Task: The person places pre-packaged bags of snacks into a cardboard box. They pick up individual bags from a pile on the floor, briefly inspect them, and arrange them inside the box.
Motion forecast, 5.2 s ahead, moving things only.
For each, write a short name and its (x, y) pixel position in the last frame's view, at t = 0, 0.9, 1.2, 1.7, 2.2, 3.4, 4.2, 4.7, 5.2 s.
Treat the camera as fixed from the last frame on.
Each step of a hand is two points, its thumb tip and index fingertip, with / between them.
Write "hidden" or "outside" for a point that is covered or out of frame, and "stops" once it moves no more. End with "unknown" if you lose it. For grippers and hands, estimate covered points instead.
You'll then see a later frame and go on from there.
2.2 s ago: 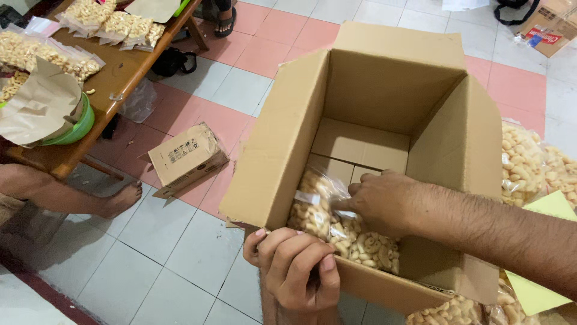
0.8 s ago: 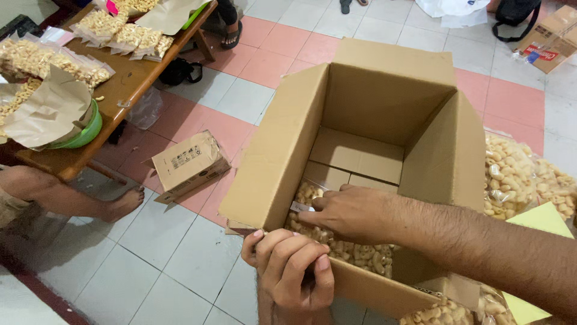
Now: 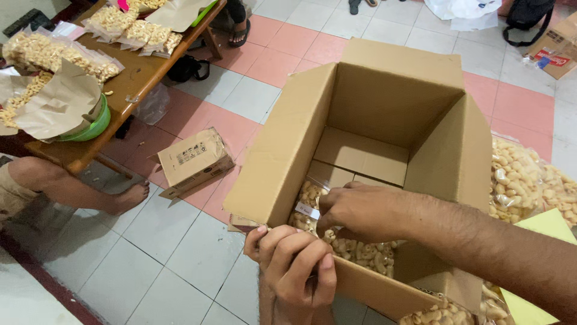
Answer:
large open cardboard box: (362, 176) (366, 180) (366, 180) (378, 192) (385, 201) stops
labeled clear snack bag: (362, 248) (365, 249) (361, 244) (384, 238) stops
yellow label sheet: (536, 264) (536, 264) (536, 264) (536, 264) (536, 264) (567, 270) outside outside outside
labeled clear snack bag: (496, 307) (496, 307) (496, 307) (496, 307) (496, 307) (496, 307) (496, 308) (494, 301) (555, 306)
left hand: (324, 254)/(328, 250) (325, 254)/(325, 248) (325, 250)/(323, 245) (348, 263)/(341, 247) outside outside outside outside outside
right hand: (338, 235)/(333, 235) (334, 241)/(330, 235) (354, 248)/(348, 240) (451, 310)/(420, 266) outside outside outside outside outside

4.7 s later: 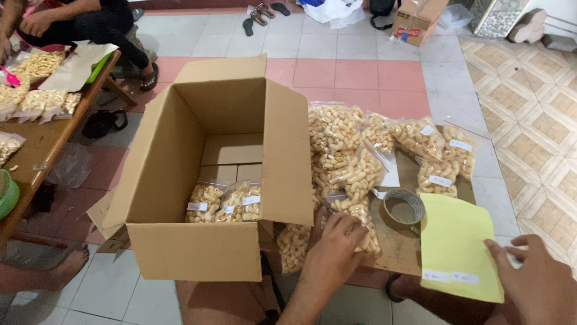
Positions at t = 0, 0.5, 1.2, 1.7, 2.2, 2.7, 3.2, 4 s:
yellow label sheet: (460, 246) (447, 232) stops
labeled clear snack bag: (357, 223) (379, 208) (411, 212) (387, 200) (376, 206) (372, 209) (375, 210) (388, 211)
left hand: (368, 256)/(363, 236) (369, 231)/(364, 216) (386, 256)/(380, 226) (373, 231)/(367, 216) (361, 222)/(361, 220) (356, 219)/(361, 217) (357, 220)/(360, 221) (366, 228)/(366, 223)
right hand: (490, 242)/(514, 248) (414, 214)/(408, 208) (406, 219)/(434, 189) (391, 220)/(423, 184) (383, 222)/(406, 188) (378, 228)/(404, 187) (383, 230)/(405, 189) (401, 219)/(407, 193)

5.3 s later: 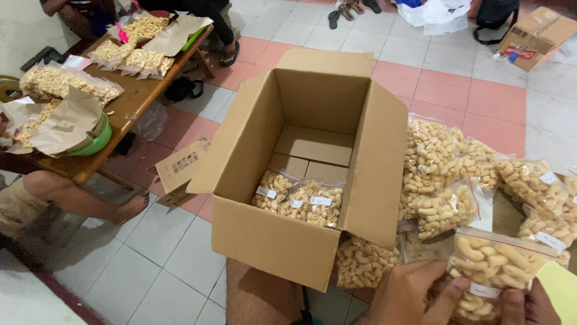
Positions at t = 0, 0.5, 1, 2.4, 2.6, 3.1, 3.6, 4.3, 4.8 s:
labeled clear snack bag: (491, 274) (501, 273) (450, 238) (297, 136) (284, 141) (298, 149) (297, 152) (291, 148) (290, 145)
left hand: (463, 280)/(443, 289) (474, 291)/(447, 283) (404, 267)/(382, 264) (292, 195)/(287, 189) (255, 136)/(242, 109) (279, 133)/(285, 138) (282, 141)/(289, 142) (266, 134)/(274, 136) (263, 133)/(270, 135)

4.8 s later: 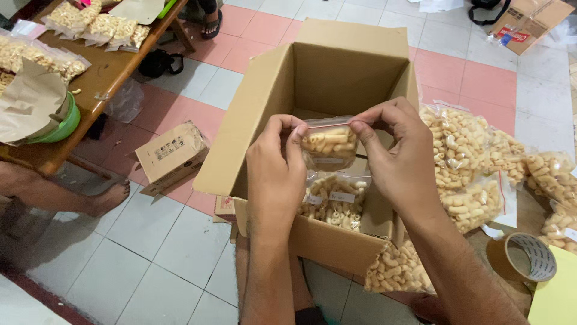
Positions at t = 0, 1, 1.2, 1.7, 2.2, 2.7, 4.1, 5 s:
labeled clear snack bag: (328, 144) (348, 145) (349, 139) (354, 149) stops
clear zip snack bag: (397, 268) (397, 268) (397, 268) (397, 268) (397, 268) (386, 260) (533, 272) (500, 273)
left hand: (295, 129)/(303, 131) (302, 122)/(304, 121) (308, 123)/(308, 122) (326, 130)/(317, 137) (524, 280)/(503, 287) outside/(550, 318) (567, 306)/(552, 265) (529, 290)/(507, 253)
right hand: (355, 123)/(354, 125) (352, 167)/(342, 165) (355, 164)/(349, 163) (419, 190)/(406, 177) outside (421, 279)/(413, 264) (548, 287)/(525, 255) (514, 281)/(495, 262)

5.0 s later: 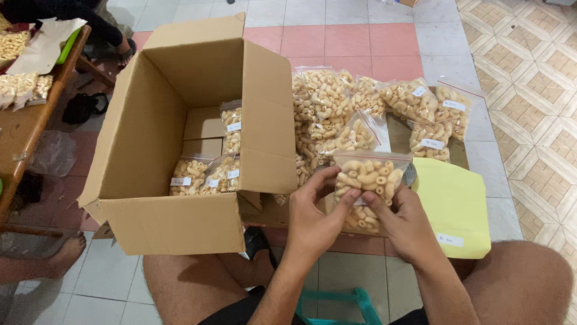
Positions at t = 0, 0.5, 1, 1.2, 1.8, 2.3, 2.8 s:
left hand: (359, 193)/(345, 171) (366, 192)/(352, 174) (346, 176)/(348, 166) (352, 168)/(359, 169) (353, 182)/(353, 184) (352, 181)/(353, 184) (347, 188)/(350, 182)
right hand: (365, 192)/(358, 183) (378, 176)/(368, 193) (380, 182)/(373, 175) (384, 180)/(377, 173) (382, 176)/(384, 169) (364, 182)/(380, 154) (358, 181)/(373, 153)

